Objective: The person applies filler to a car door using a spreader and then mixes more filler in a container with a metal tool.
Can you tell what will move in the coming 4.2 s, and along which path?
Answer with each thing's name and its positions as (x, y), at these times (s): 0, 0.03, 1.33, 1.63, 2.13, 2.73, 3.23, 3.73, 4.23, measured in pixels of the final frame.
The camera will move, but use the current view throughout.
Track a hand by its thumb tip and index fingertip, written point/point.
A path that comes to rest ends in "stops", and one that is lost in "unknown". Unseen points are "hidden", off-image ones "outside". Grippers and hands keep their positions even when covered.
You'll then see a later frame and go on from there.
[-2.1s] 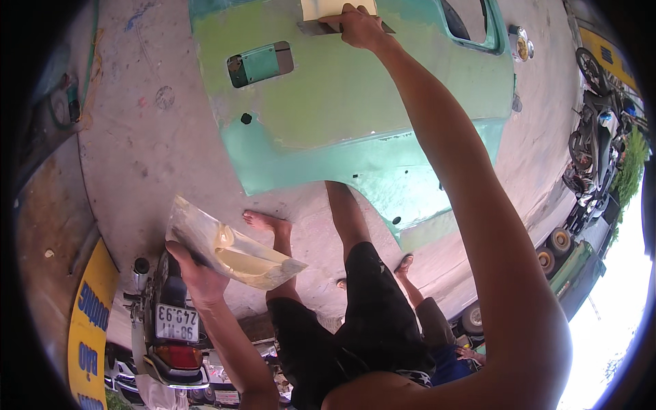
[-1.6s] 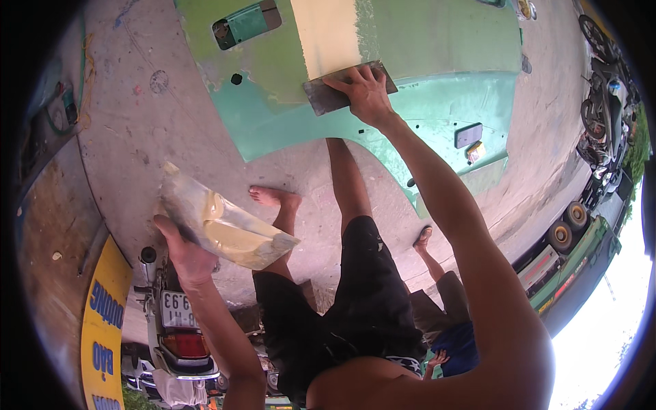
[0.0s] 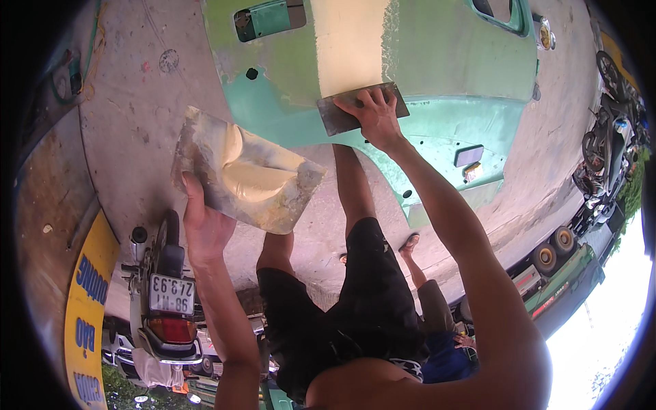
filler-smeared metal mixing plate: (246, 172) (246, 165) (309, 61) (298, 64) (262, 135) (287, 156) (286, 159) (285, 162) (287, 187)
dark rectangular metal spreader: (363, 109) (365, 110) outside outside (395, 54) (398, 8) outside (360, 37) (388, 110)
left hand: (182, 175)/(217, 149) (185, 171)/(218, 146) (285, 65)/(295, 59) (266, 64)/(279, 59) (214, 153)/(237, 121) (214, 163)/(253, 131) unknown
right hand: (370, 113)/(339, 100) (372, 116)/(340, 103) outside outside (401, 58)/(376, 42) (409, 14)/outside outside (367, 42)/(337, 30) (395, 112)/(370, 98)

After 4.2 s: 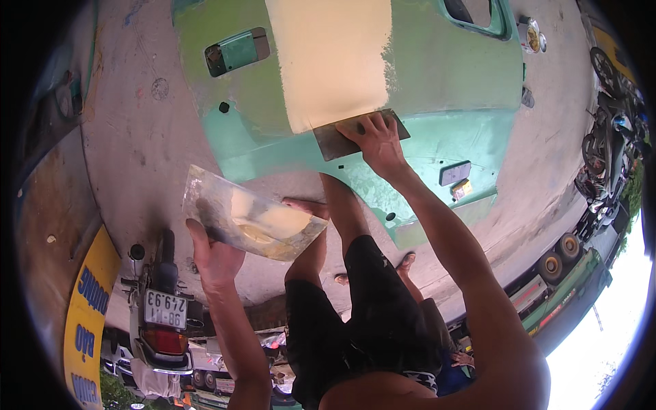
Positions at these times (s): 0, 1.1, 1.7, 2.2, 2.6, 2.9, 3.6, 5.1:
filler-smeared metal mixing plate: (251, 217) (259, 171) (312, 155) (272, 75) (345, 95) (300, 101) (272, 122) (271, 142)
dark rectangular metal spreader: (361, 134) (378, 58) (428, 96) (424, 114) (431, 40) outside (394, 16) (398, 37)
left hand: (181, 226)/(217, 191) (183, 168)/(223, 138) (265, 141)/(286, 121) (226, 84)/(230, 66) (354, 121)/(340, 116) (276, 96)/(275, 98) (232, 117)/(235, 117) (224, 140)/(237, 132)
right hand: (368, 136)/(342, 123) (388, 57)/(358, 48) (416, 118)/(412, 95) (431, 121)/(410, 119) (450, 29)/(432, 22) outside (409, 22)/(387, 7) (411, 40)/(386, 28)

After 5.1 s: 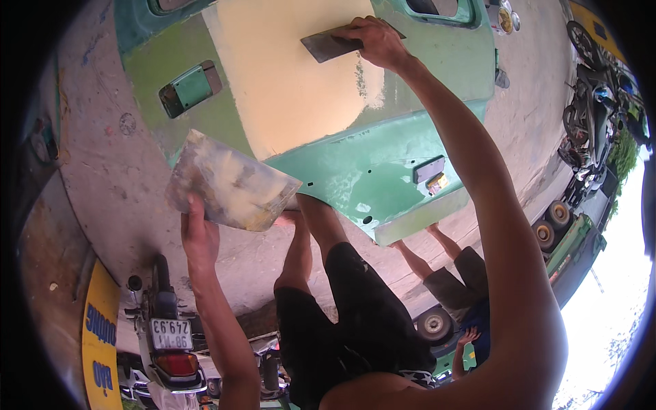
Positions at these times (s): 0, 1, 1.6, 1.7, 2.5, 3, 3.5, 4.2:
filler-smeared metal mixing plate: (232, 182) (219, 154) (205, 194) (206, 195) (266, 196) (218, 205) (205, 256) (198, 264)
dark rectangular metal spreader: (351, 40) (317, 153) (311, 30) (322, 57) (345, 132) (272, 192) (248, 97) (289, 167)
left hand: (187, 193)/(199, 177) (178, 158)/(193, 138) (157, 198)/(175, 165) (158, 200)/(177, 168) (232, 193)/(241, 172) (224, 219)/(221, 207) (196, 262)/(203, 254) (189, 271)/(191, 258)
right hand: (365, 42)/(337, 33) (330, 167)/(320, 152) (323, 34)/(296, 25) (331, 61)/(302, 51) (343, 167)/(320, 149) (266, 190)/(261, 169) (244, 101)/(220, 94) (285, 175)/(265, 166)

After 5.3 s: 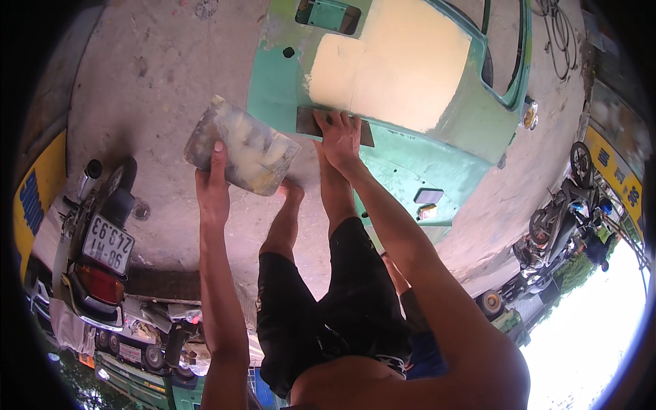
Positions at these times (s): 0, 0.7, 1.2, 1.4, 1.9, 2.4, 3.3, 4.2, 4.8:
filler-smeared metal mixing plate: (242, 147) (271, 122) (234, 169) (230, 165) (221, 159) (230, 151) (227, 145) (220, 144) (266, 118)
dark rectangular metal spreader: (335, 126) (317, 146) (336, 50) (336, 51) (346, 73) (340, 54) (358, 60) (386, 112) (412, 9)
left hand: (217, 144)/(223, 141) (279, 139)/(272, 143) (235, 160)/(228, 180) (230, 156)/(223, 175) (219, 153)/(217, 173) (228, 144)/(223, 161) (224, 136)/(217, 141) (216, 139)/(211, 147) (263, 110)/(252, 113)
right hand: (329, 127)/(319, 108) (323, 129)/(313, 125) (331, 53)/(316, 31) (334, 52)/(316, 31) (341, 78)/(324, 58) (335, 56)/(323, 34) (351, 63)/(338, 41) (381, 118)/(371, 96) (401, 2)/outside

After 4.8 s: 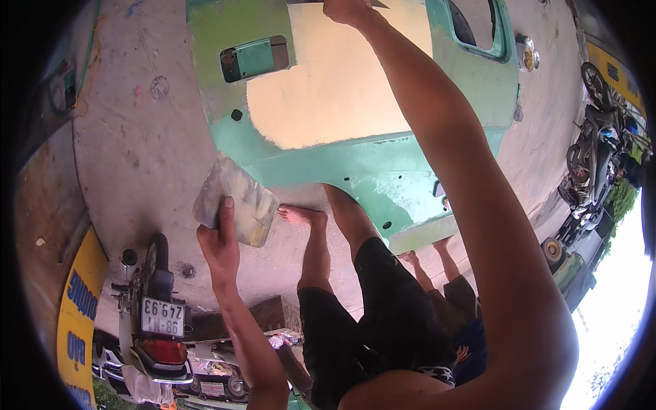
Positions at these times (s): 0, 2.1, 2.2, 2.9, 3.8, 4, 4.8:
filler-smeared metal mixing plate: (237, 200) (278, 176) (292, 171) (381, 83) (322, 115) (307, 122) (312, 147)
dark rectangular metal spreader: (343, 2) (386, 141) (395, 145) (448, 153) (422, 42) (417, 27) (448, 91)
left hand: (227, 200)/(226, 196) (264, 183)/(240, 165) (273, 167)/(259, 152) (375, 72)/(359, 68) (308, 96)/(299, 99) (284, 104)/(273, 106) (286, 133)/(272, 134)
right hand: (326, 1)/outside (392, 145)/(372, 137) (400, 147)/(381, 137) (452, 162)/(441, 160) (437, 5)/(422, 1) (428, 30)/(410, 19) (453, 97)/(437, 83)

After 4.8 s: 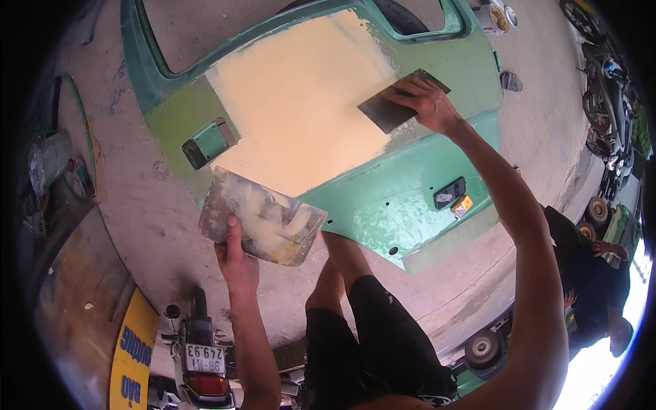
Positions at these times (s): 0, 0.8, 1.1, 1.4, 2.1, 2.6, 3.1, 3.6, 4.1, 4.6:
filler-smeared metal mixing plate: (262, 217) (244, 211) (258, 223) (257, 228) (260, 219) (272, 305) outside hidden hidden hidden
dark rectangular metal spreader: (404, 100) (394, 97) (388, 163) (415, 96) (459, 71) (385, 161) outside outside hidden hidden
left hand: (228, 219)/(231, 213) (228, 236)/(213, 206) (241, 240)/(218, 214) (242, 248)/(225, 222) (241, 231)/(226, 212) (237, 317)/(243, 284) outside unknown
right hand: (413, 104)/(387, 96) (401, 99)/(374, 86) (400, 169)/(377, 153) (435, 108)/(417, 87) (467, 87)/(458, 69) (410, 180)/(394, 168) outside unknown

